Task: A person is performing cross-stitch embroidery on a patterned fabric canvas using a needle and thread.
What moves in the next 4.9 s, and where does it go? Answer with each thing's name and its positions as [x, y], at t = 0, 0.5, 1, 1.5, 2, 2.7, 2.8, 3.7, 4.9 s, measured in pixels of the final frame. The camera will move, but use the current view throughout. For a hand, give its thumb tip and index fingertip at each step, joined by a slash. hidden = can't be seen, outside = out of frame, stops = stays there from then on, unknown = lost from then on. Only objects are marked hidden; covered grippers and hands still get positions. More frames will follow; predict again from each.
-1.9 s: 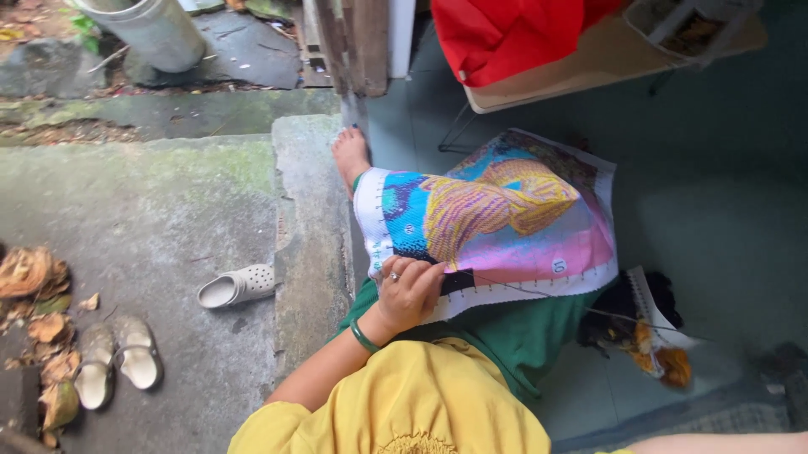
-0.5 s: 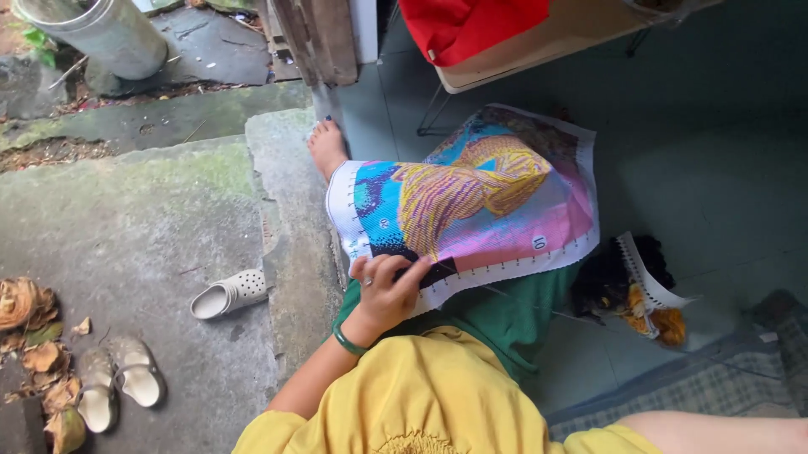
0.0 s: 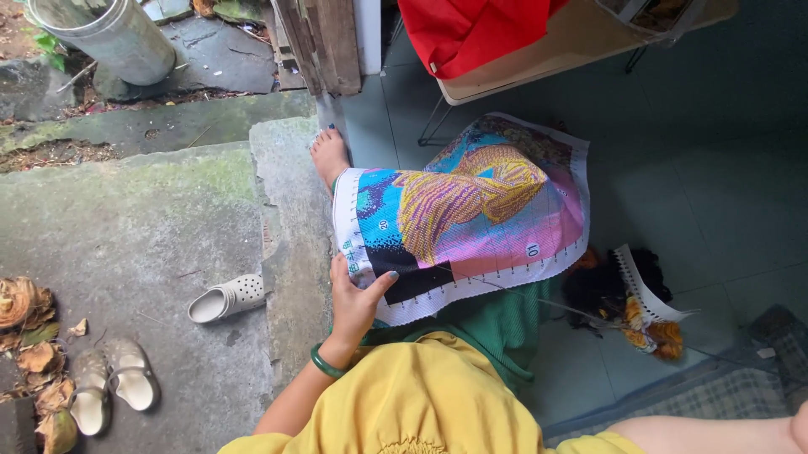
colorful cross-stitch canvas: [461, 217] [444, 214] [442, 219] [443, 221] [445, 219] [447, 221] stops
needle with black thread: hidden [780, 357] [419, 288] [410, 276] [411, 276] [415, 274] [415, 274] [429, 260] hidden
left hand: [396, 273]/[358, 243] [354, 256]/[374, 241] [403, 273]/[393, 250] [403, 273]/[392, 250] [405, 275]/[395, 253] [410, 273]/[399, 249] [411, 272]/[400, 249] [416, 265]/[407, 244] [413, 255]/[406, 235]

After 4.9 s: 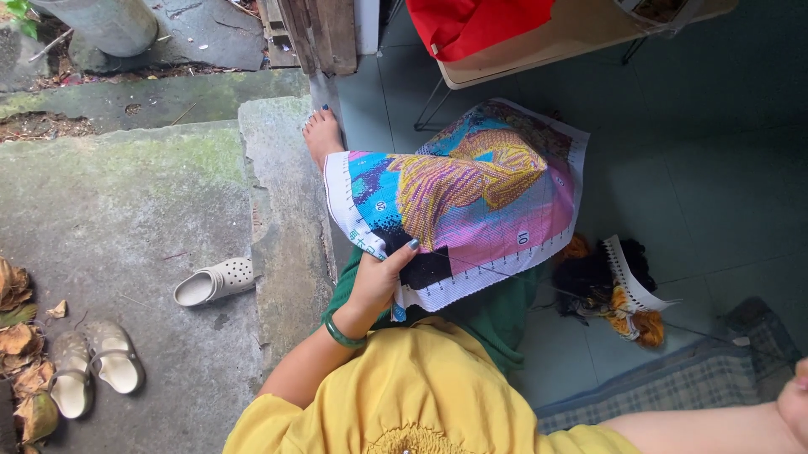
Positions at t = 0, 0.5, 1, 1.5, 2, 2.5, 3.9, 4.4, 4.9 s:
needle with black thread: hidden [443, 293] [431, 267] [433, 266] [431, 265] [431, 262] hidden [428, 273] [429, 268]
left hand: [417, 238]/[410, 219] [426, 249]/[416, 226] [424, 251]/[411, 228] [428, 252]/[419, 228] [431, 248]/[421, 232] [428, 246]/[418, 236] [416, 238]/[412, 221] [422, 255]/[412, 232] [423, 256]/[413, 235]

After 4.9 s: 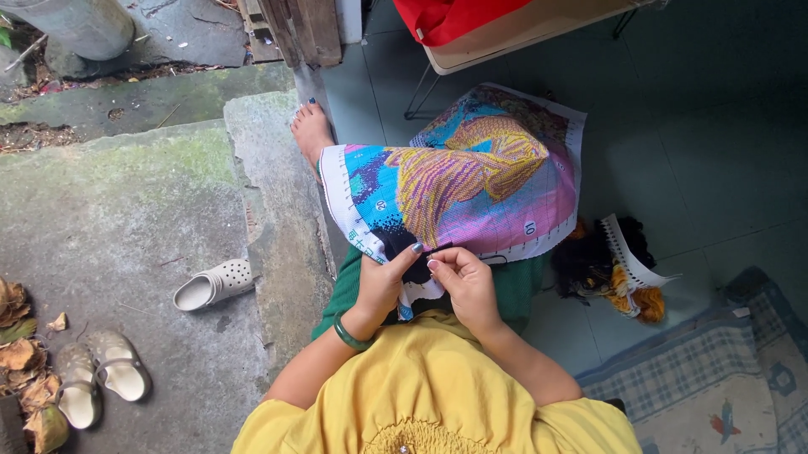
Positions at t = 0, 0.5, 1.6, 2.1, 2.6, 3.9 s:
needle with black thread: [425, 257] [425, 256] [426, 253] [489, 300] hidden [427, 260]
right hand: [432, 261]/[430, 256] [432, 258]/[431, 255] [433, 252]/[436, 249] [555, 306]/[547, 305] unknown

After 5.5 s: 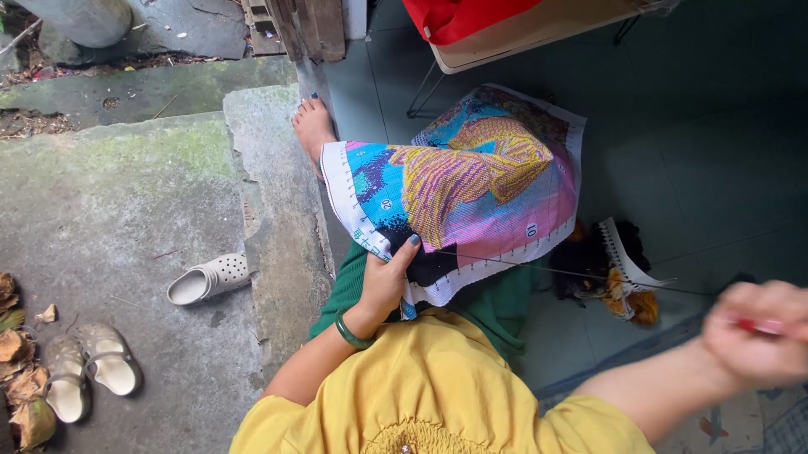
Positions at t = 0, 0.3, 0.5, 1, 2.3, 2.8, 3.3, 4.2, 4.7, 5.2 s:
needle with black thread: [773, 320] [790, 303] [568, 275] [431, 261] [434, 258] [525, 302] [480, 283] [429, 261] stops
left hand: [414, 238]/[417, 221] [417, 239]/[418, 219] [422, 240]/[406, 257] [422, 250]/[413, 233] [431, 244]/[419, 226] [419, 238]/[418, 222] [417, 240]/[421, 223] [419, 251]/[413, 239] [425, 252]/[415, 231] [426, 249]/[415, 230]
right hand: [790, 323]/[780, 339] outside [613, 262]/[616, 255] [435, 265]/[434, 259] [442, 256]/[441, 261] [584, 297]/[592, 296] unknown

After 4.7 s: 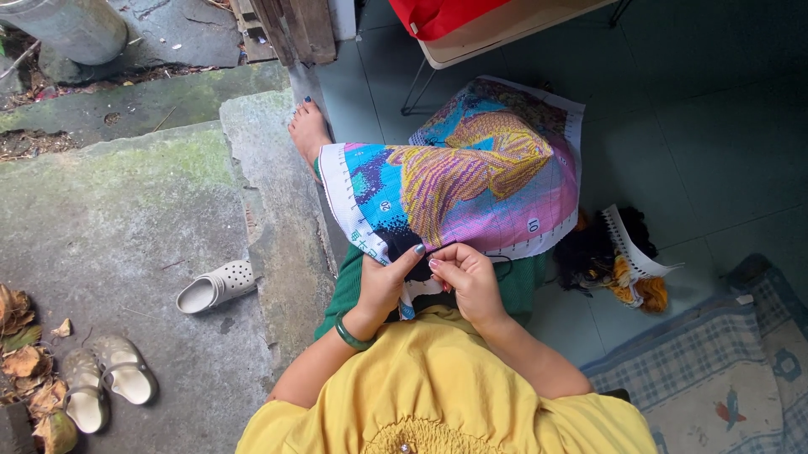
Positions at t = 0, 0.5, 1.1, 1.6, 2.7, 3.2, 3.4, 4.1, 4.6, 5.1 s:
needle with black thread: [427, 257] [426, 256] [429, 260] [799, 287] [423, 259] [426, 258] [426, 257] [457, 258] [792, 285] [430, 279]
left hand: [420, 248]/[409, 227] [421, 245]/[410, 227] [411, 247]/[409, 233] [402, 240]/[406, 222] [413, 251]/[406, 236] [424, 244]/[412, 223] [421, 247]/[412, 232] [414, 244]/[412, 229] [408, 239]/[398, 254] [406, 254]/[402, 246]
right hand: [431, 262]/[430, 257] [434, 255]/[433, 260] [448, 272]/[443, 269] outside/[805, 303] [429, 264]/[427, 259] [430, 262]/[428, 260] [431, 257]/[430, 261] [492, 256]/[483, 268] outside [442, 280]/[438, 276]

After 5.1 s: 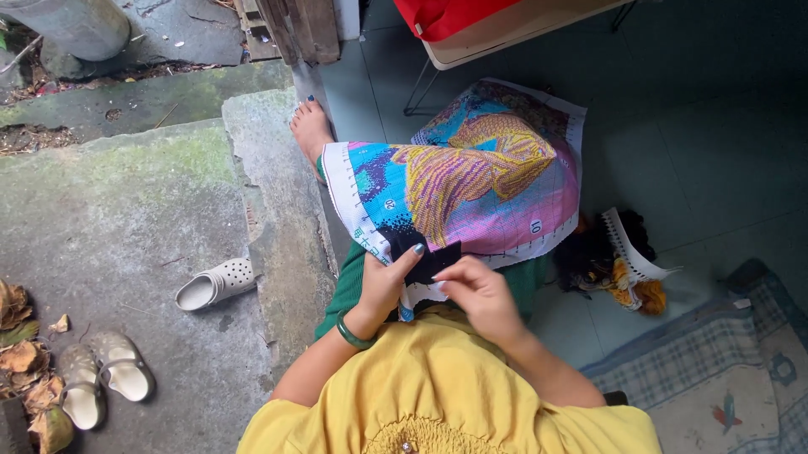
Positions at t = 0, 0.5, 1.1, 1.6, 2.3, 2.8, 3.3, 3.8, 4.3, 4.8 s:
needle with black thread: [433, 279] [427, 259] [429, 258] [430, 255] [771, 296] [737, 285] [709, 276] [420, 267] [423, 260] [425, 259]
left hand: [408, 254]/[404, 246] [412, 256]/[406, 241] [419, 253]/[409, 234] [423, 246]/[414, 230] [408, 238]/[409, 247] [407, 237]/[411, 226] [408, 235]/[410, 225] [410, 257]/[403, 242] [410, 258]/[403, 240] [420, 254]/[405, 227]
right hand: [445, 280]/[441, 275] [433, 263]/[432, 258] [433, 263]/[433, 258] [435, 255]/[436, 258] [772, 292]/[752, 303] unknown

